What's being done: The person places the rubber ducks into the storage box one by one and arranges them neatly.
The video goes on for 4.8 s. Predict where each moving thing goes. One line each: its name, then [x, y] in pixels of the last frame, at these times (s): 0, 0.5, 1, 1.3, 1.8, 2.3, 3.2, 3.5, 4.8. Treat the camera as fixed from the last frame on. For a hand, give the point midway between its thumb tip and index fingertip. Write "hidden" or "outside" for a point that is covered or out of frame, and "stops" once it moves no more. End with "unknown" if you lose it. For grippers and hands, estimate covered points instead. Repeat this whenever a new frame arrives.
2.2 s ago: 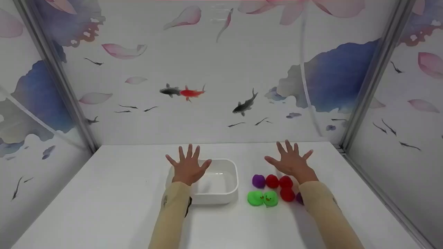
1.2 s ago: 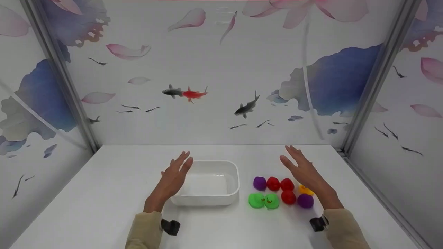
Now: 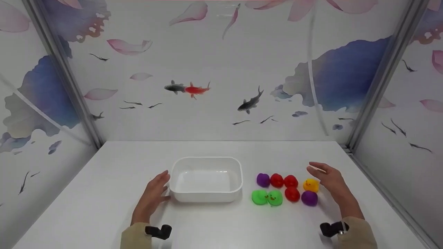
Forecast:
yellow rubber duck: [311, 185] [311, 185] [310, 185] [310, 184] [308, 181] [301, 169] [269, 157] [256, 154] [205, 156]
right hand: [311, 165] [314, 174] [312, 180] [311, 181] [308, 176] [302, 166] [272, 155] [259, 152] [207, 155]

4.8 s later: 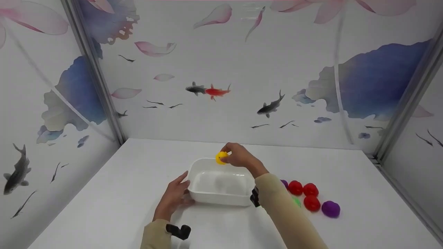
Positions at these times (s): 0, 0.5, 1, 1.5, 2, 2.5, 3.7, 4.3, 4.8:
yellow rubber duck: [222, 158] [211, 167] [206, 174] stops
right hand: [225, 158] [213, 166] [209, 172] [208, 174] [208, 173] [217, 166] [288, 160] [309, 170] [312, 182]

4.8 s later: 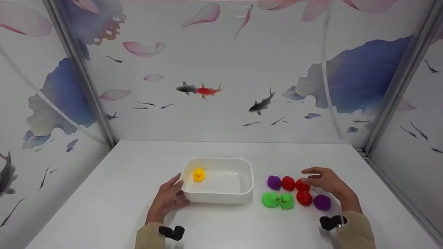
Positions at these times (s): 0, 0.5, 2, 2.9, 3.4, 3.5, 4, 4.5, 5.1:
red rubber duck: [302, 185] [302, 184] [289, 165] [256, 154] [230, 146] [225, 144] [215, 149] [212, 161] [215, 167]
right hand: [303, 177] [301, 182] [291, 163] [259, 152] [234, 143] [230, 143] [218, 147] [214, 160] [216, 165]

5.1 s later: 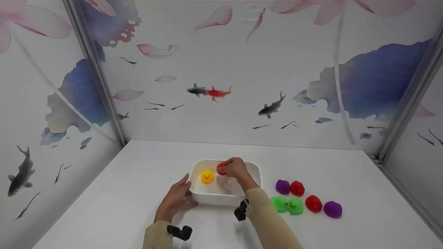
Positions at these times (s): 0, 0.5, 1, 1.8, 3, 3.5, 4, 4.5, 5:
right hand: [224, 167] [223, 172] [221, 175] [222, 174] [259, 167] [283, 164] [295, 173] [299, 181] [299, 187]

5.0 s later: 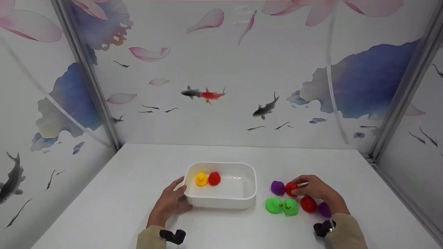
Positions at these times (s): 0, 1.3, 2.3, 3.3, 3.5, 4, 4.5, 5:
red rubber duck: [292, 189] [270, 171] [235, 163] [229, 178] stops
right hand: [294, 188] [271, 169] [237, 162] [230, 177] [230, 179] [228, 178] [229, 173] [250, 169]

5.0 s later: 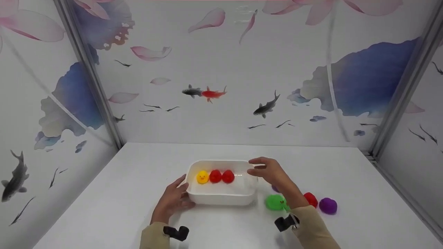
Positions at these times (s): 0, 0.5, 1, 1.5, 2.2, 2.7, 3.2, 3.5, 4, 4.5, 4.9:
purple rubber duck: [275, 188] [275, 188] [275, 188] [279, 185] [279, 184] [276, 177] [268, 171] [263, 169] [250, 165] [243, 171] [241, 175]
right hand: [251, 167] [272, 164] [280, 174] [281, 181] [282, 183] [277, 176] [270, 169] [265, 166] [254, 163] [246, 168] [243, 173]

